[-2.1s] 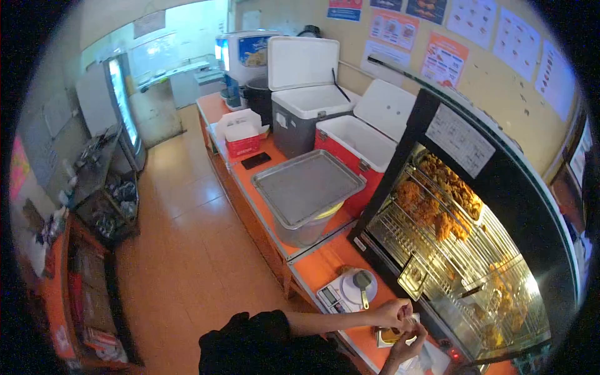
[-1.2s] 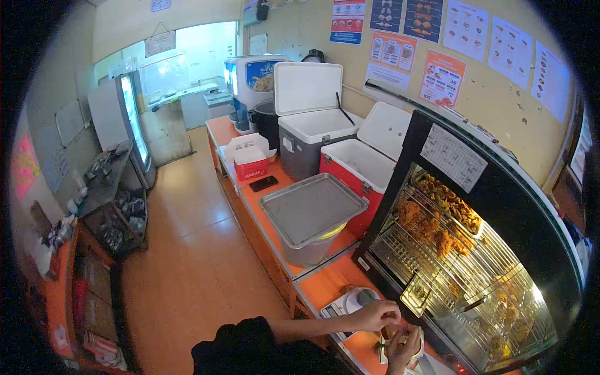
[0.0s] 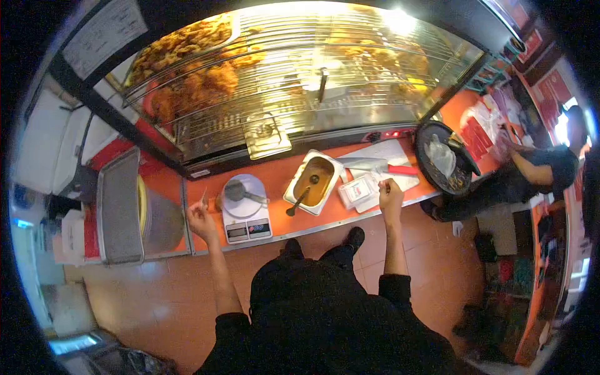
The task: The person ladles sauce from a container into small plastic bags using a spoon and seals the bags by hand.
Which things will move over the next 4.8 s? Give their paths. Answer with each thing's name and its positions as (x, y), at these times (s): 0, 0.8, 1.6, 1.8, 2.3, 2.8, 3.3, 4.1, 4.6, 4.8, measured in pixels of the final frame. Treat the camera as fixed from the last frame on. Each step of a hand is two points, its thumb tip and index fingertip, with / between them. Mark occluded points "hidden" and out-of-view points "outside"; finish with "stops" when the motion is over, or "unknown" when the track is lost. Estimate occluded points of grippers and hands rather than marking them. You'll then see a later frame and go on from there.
black ladle spoon: (303, 196) (303, 196) (303, 196) (303, 196) (303, 196) (303, 196) (313, 185) (329, 193) (333, 188) (340, 179)
small clear plastic bag: hidden hidden (344, 216) (340, 214) (330, 207) (299, 207) (259, 215) (261, 213) (266, 202) (271, 190)
left hand: (202, 204)/(201, 205) (293, 208)/(292, 205) (341, 214)/(341, 215) (334, 218)/(331, 218) (326, 224)/(325, 189) (307, 217)/(293, 191) (276, 219)/(261, 201) (277, 216)/(265, 203) (281, 205)/(266, 190) (284, 193)/(270, 178)
right hand: (380, 183)/(382, 184) (389, 173)/(391, 171) (347, 211)/(348, 217) (350, 209)/(355, 217) (347, 199)/(345, 196) (319, 201)/(318, 192) (310, 193)/(311, 185) (350, 188)/(343, 189) (360, 190)/(353, 189) (369, 181)/(362, 180)

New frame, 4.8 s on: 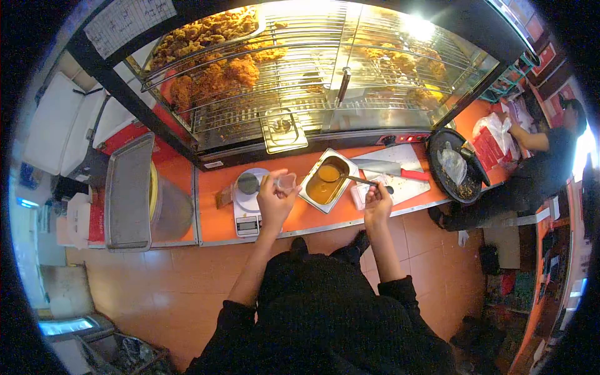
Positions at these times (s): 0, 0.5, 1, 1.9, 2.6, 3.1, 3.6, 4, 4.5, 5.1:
black ladle spoon: (354, 179) (359, 175) (364, 169) (374, 160) (379, 161) (378, 159) (383, 157) (382, 160) (367, 178) (381, 164)
small clear plastic bag: (286, 185) (296, 174) (302, 172) (313, 169) (333, 170) (332, 169) (335, 168) (333, 167) (332, 166) (328, 169)
left hand: (299, 188)/(285, 173) (310, 178)/(295, 156) (315, 176)/(301, 154) (324, 175)/(310, 150) (346, 178)/(332, 148) (346, 177)/(331, 148) (347, 176)/(334, 145) (345, 176)/(331, 146) (345, 175)/(332, 145) (341, 177)/(326, 147)
right hand: (382, 183)/(376, 181) (390, 181)/(383, 179) (395, 176)/(388, 175) (407, 168)/(398, 165) (415, 166)/(405, 163) (416, 161)/(406, 159) (420, 161)/(410, 158) (417, 161)/(406, 160) (373, 185)/(374, 180) (412, 168)/(403, 166)

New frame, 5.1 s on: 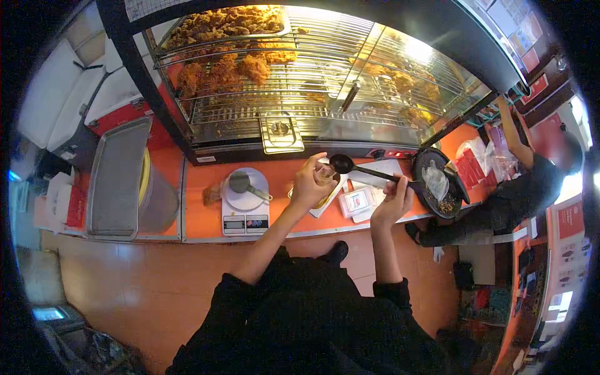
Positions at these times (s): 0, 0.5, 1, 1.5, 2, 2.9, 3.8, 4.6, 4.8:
black ladle spoon: (375, 173) (326, 189) (306, 201) stops
small clear plastic bag: (324, 173) (297, 178) (328, 194) (323, 201) (314, 204) (204, 195) (210, 195) stops
labeled pack of plastic bags: (356, 202) (356, 202) (356, 202) (356, 202) (356, 202) (356, 202) (357, 202) (353, 203) (344, 205)
left hand: (336, 182)/(325, 153) (310, 186)/(300, 168) (324, 194)/(316, 184) (314, 188)/(314, 189) (313, 195)/(315, 197) (197, 191)/(195, 193) (362, 229)/(366, 209) (360, 215)/(356, 191) (359, 217)/(357, 194)
right hand: (406, 178)/(397, 176) (330, 201)/(329, 192) (341, 193)/(346, 189) (339, 199)/(343, 197) (328, 201)/(333, 196) (384, 199)/(380, 206) (377, 200)/(376, 197) stops

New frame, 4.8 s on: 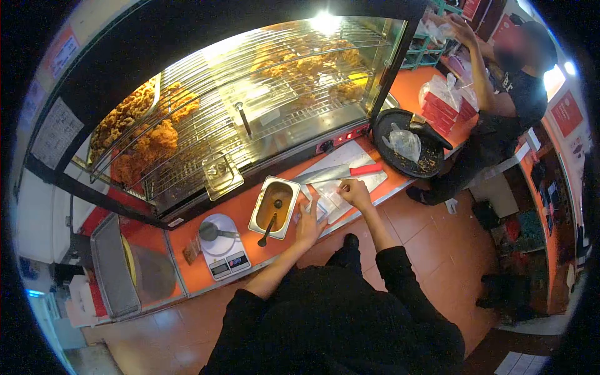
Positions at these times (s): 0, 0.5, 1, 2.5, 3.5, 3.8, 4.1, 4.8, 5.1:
black ladle spoon: (271, 223) (271, 223) (271, 223) (271, 223) (274, 218) (279, 212) (277, 225) (299, 211) (303, 198)
small clear plastic bag: hidden (312, 206) (323, 210) (325, 215) (215, 235) (219, 247) (233, 249) (235, 244) (230, 232)
labeled pack of plastic bags: (312, 212) (305, 217) hidden hidden (284, 232) stops
left hand: (327, 220)/(316, 198) (328, 219)/(319, 200) (325, 201)/(328, 203) (327, 237)/(321, 217) (230, 234)/(213, 220) (233, 246)/(215, 234) (246, 248)/(230, 234) (248, 246)/(232, 233) (244, 233)/(227, 219)
right hand: (338, 191)/(340, 188) (344, 183)/(345, 181) (326, 218)/(328, 211) (346, 222)/(347, 217) (269, 237)/(260, 226) (272, 220)/(272, 215) (274, 233)/(274, 228) (316, 208)/(308, 209) (321, 197)/(315, 199)

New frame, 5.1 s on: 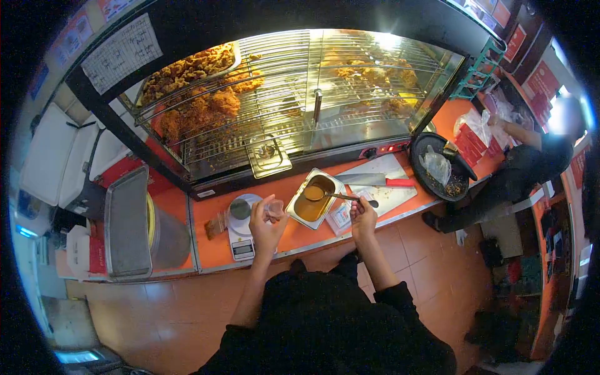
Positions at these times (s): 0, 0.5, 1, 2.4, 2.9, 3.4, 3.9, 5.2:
black ladle spoon: (341, 196) (345, 188) (350, 176) (355, 174) (358, 175) (361, 175) (365, 176) (357, 189)
small clear plastic bag: (274, 211) (281, 196) (285, 195) (315, 186) (318, 186) (318, 187) (320, 188) (313, 187)
left hand: (287, 214)/(274, 197) (294, 199)/(279, 180) (297, 198)/(282, 178) (328, 194)/(316, 174) (332, 193)/(318, 166) (332, 196)/(318, 166) (333, 196)/(319, 167) (327, 196)/(313, 168)
right hand: (363, 196)/(357, 198) (369, 189)/(362, 189) (376, 179)/(368, 178) (384, 172)/(375, 171) (389, 171)/(378, 172) (393, 170)/(379, 171) (396, 170)/(383, 172) (378, 189)/(367, 188)

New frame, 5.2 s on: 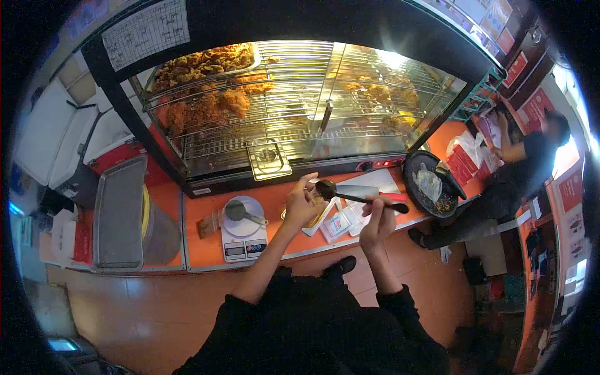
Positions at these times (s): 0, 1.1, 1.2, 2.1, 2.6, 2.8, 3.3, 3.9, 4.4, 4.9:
black ladle spoon: (359, 199) hidden hidden hidden (305, 219) stops
small clear plastic bag: (314, 194) (314, 207) (319, 209) (290, 223) (205, 220) (206, 225) (215, 225) stops
small clear plastic bag: hidden hidden hidden hidden hidden hidden hidden (340, 227) (349, 229) (351, 217)
left hand: (326, 204)/(315, 176) (319, 209)/(308, 198) (313, 207)/(306, 200) (292, 220)/(290, 218) (196, 220)/(194, 222) (196, 226)/(194, 230) (215, 228)/(212, 229) (339, 215)/(337, 220) (347, 226)/(346, 230) (338, 216)/(337, 207)
right hand: (379, 200)/(369, 199) (323, 209)/(326, 205) (328, 206)/(332, 203) (295, 225)/(305, 218) (366, 205)/(368, 211) (370, 208)/(372, 207) (366, 206)/(371, 204) (345, 225)/(348, 222) (350, 230)/(354, 228) (361, 219)/(366, 218)

